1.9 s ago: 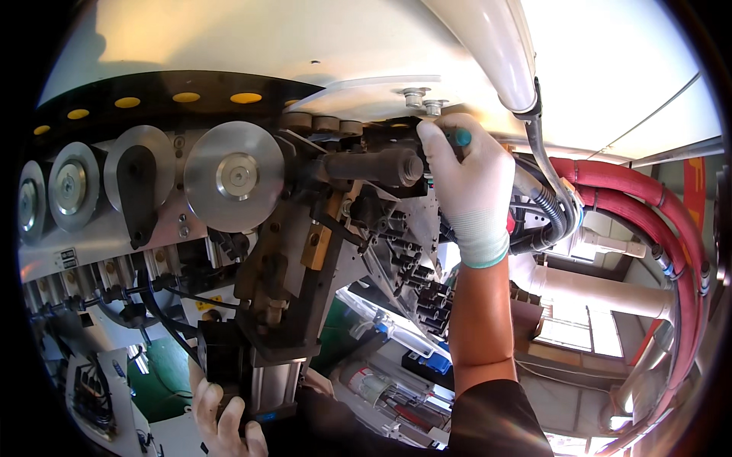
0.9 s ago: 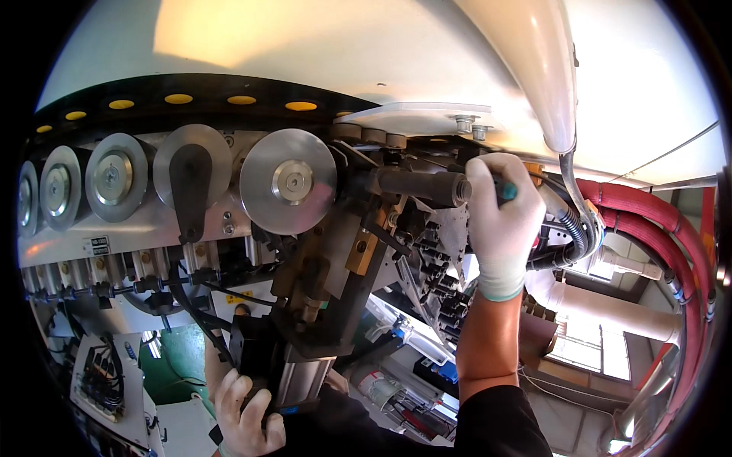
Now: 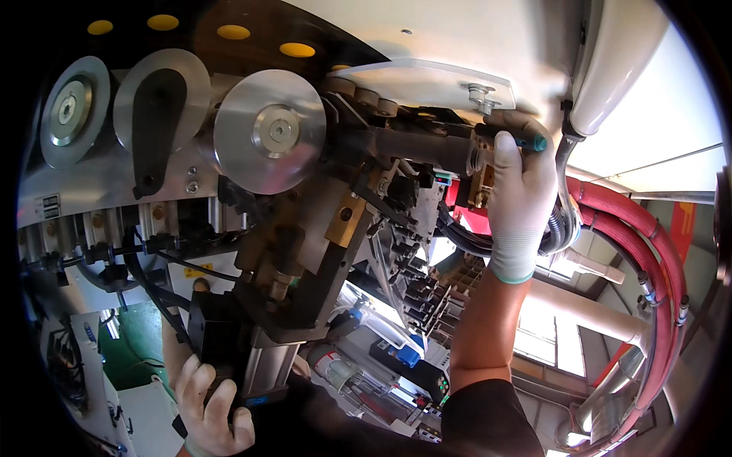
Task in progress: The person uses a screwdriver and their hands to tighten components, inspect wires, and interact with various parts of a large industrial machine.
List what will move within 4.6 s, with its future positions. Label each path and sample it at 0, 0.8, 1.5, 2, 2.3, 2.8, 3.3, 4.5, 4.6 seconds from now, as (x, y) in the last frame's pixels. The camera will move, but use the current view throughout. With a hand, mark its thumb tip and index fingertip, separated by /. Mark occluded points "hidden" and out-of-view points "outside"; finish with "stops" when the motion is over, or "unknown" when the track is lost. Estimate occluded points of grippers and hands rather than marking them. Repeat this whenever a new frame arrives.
black screwdriver with teal end cap: (489, 134) (476, 123) (496, 123) (497, 122) (493, 124) (495, 125) (498, 122) (484, 114) (484, 114)
left hand: (231, 411)/(224, 389) (240, 405)/(227, 377) (240, 407)/(229, 381) (242, 406)/(230, 379) (241, 408)/(228, 386) (232, 408)/(225, 389) (237, 409)/(229, 387) (224, 396)/(215, 372) (224, 396)/(214, 370)
right hand: (500, 137)/(503, 117) (467, 128)/(488, 113) (481, 128)/(508, 113) (480, 127)/(506, 112) (481, 125)/(501, 112) (487, 128)/(507, 113) (506, 117)/(519, 110) (486, 106)/(497, 111) (491, 106)/(505, 113)

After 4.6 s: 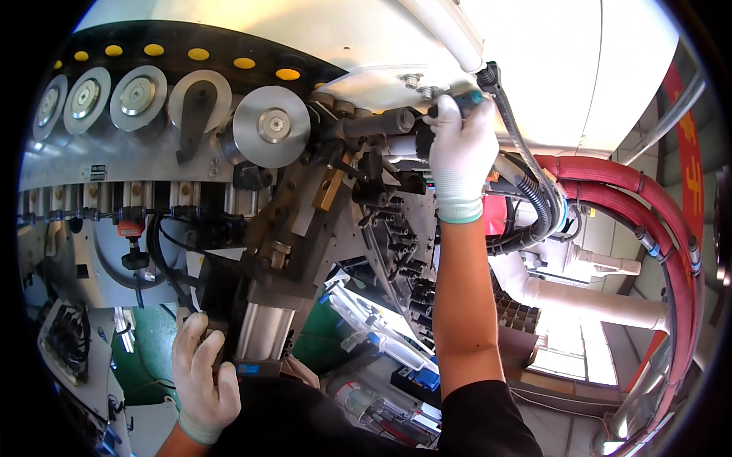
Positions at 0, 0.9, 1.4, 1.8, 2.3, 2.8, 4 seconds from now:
black screwdriver with teal end cap: (440, 109) (509, 256) (429, 309) (351, 312) (315, 257) (302, 247) hidden
left hand: (221, 370)/(214, 341) (207, 358)/(204, 328) (182, 327)/(172, 301) (171, 327)/(156, 302) (173, 326)/(158, 300) (170, 320)/(156, 295) (507, 315)/(513, 311)
right hand: (443, 100)/(460, 105) (546, 285)/(535, 263) (459, 322)/(455, 311) (376, 309)/(352, 306) (312, 262)/(315, 245) (289, 262)/(308, 235) (463, 349)/(462, 345)

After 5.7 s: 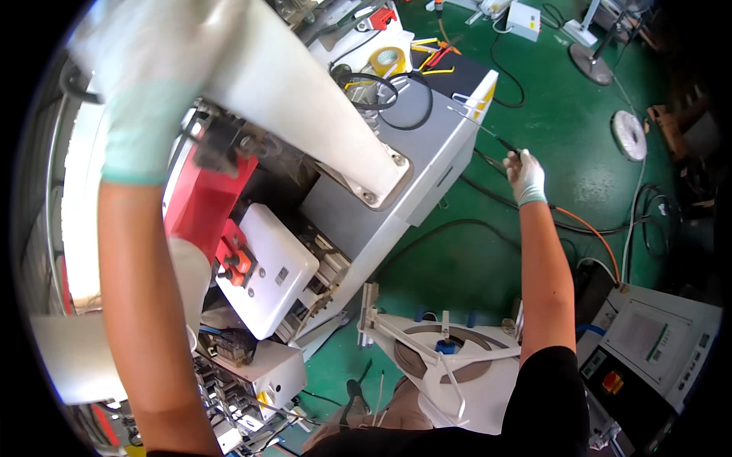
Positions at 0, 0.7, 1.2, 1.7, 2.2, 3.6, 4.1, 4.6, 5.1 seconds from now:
long screwdriver with green and black handle: (496, 137) (336, 440) outside outside (139, 392) (135, 340) stops
left hand: outside (208, 456)/(207, 443) outside (249, 449)/(256, 448) (180, 415)/(175, 410) stops
right hand: (523, 150)/(518, 149) outside/(373, 454) outside outside (133, 400)/(135, 390) (137, 342)/(138, 338) stops

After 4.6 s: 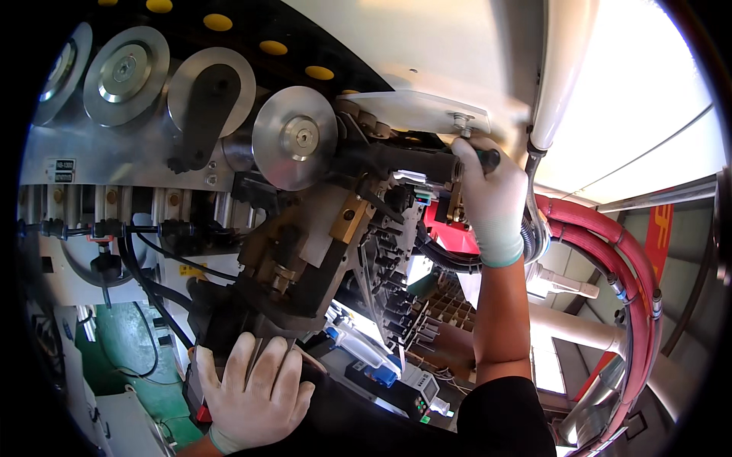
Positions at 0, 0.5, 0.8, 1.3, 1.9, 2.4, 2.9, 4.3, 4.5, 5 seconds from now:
long screwdriver with green and black handle: (479, 157) (468, 165) (465, 158) (473, 161) (458, 160) (466, 166) (474, 168) (475, 160) (486, 169) (494, 183)
left hand: (300, 382)/(284, 358) (301, 380)/(288, 353) (296, 379)/(284, 350) (299, 382)/(286, 352) (302, 382)/(288, 356) (295, 385)/(279, 365) (304, 384)/(292, 359) stops
right hand: (460, 142)/(464, 145) (449, 148)/(452, 151) (446, 143)/(455, 155) (457, 144)/(462, 153) (443, 146)/(449, 154) (454, 149)/(457, 154) (461, 151)/(464, 158) (456, 147)/(456, 147) (468, 157)/(467, 153) (482, 171)/(482, 159)

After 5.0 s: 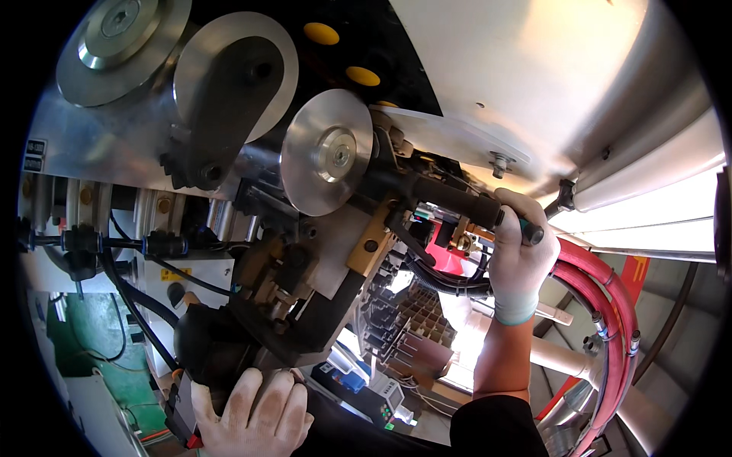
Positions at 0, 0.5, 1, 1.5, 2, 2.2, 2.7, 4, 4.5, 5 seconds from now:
long screwdriver with green and black handle: (510, 223) (507, 204) (501, 201) (511, 222) (513, 218) (504, 199) (504, 195) (513, 260) (482, 375) (414, 404)
left hand: (299, 407)/(293, 387) (282, 404)/(285, 385) (296, 407)/(296, 387) (298, 408)/(295, 388) (290, 406)/(288, 387) (293, 407)/(291, 387) (295, 407)/(294, 389) (288, 409)/(278, 383) (278, 395)/(285, 382) outside/(392, 422)
right hand: (501, 210)/(501, 197) (499, 190)/(495, 187) (484, 183)/(483, 184) (514, 203)/(504, 193) (511, 206)/(503, 198) (498, 187)/(494, 187) (497, 179)/(487, 187) (547, 266)/(523, 255) (520, 401)/(503, 384) (448, 416)/(432, 398)

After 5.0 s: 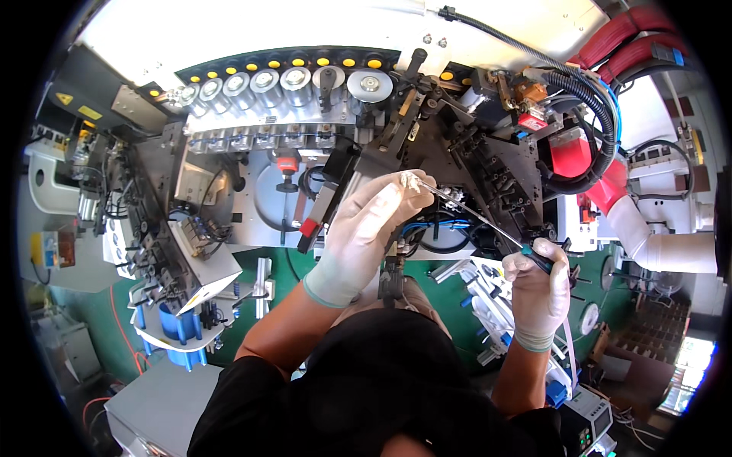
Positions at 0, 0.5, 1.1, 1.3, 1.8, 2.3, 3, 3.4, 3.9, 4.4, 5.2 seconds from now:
long screwdriver with green and black handle: (507, 236) (474, 227) (457, 238) (452, 243) (452, 234) (452, 227) (455, 233) (454, 233) (455, 231) (456, 235) (457, 304)
left hand: (389, 187)/(417, 176) (377, 202)/(390, 188) (394, 193)/(417, 177) (408, 209)/(414, 209) (431, 267)/(428, 266) (403, 286)/(398, 279) (388, 298)/(383, 291) (362, 309)/(358, 302) (366, 313)/(364, 305) (360, 312)/(358, 303) (422, 249)/(431, 241)
right hand: (569, 269)/(539, 241) (522, 248)/(499, 228) (476, 262)/(454, 269) (471, 262)/(449, 270) (454, 234)/(446, 236) (453, 234)/(457, 230) (454, 236)/(446, 238) (450, 239)/(451, 240) (456, 233)/(447, 235) (451, 238)/(446, 242) (469, 318)/(441, 328)

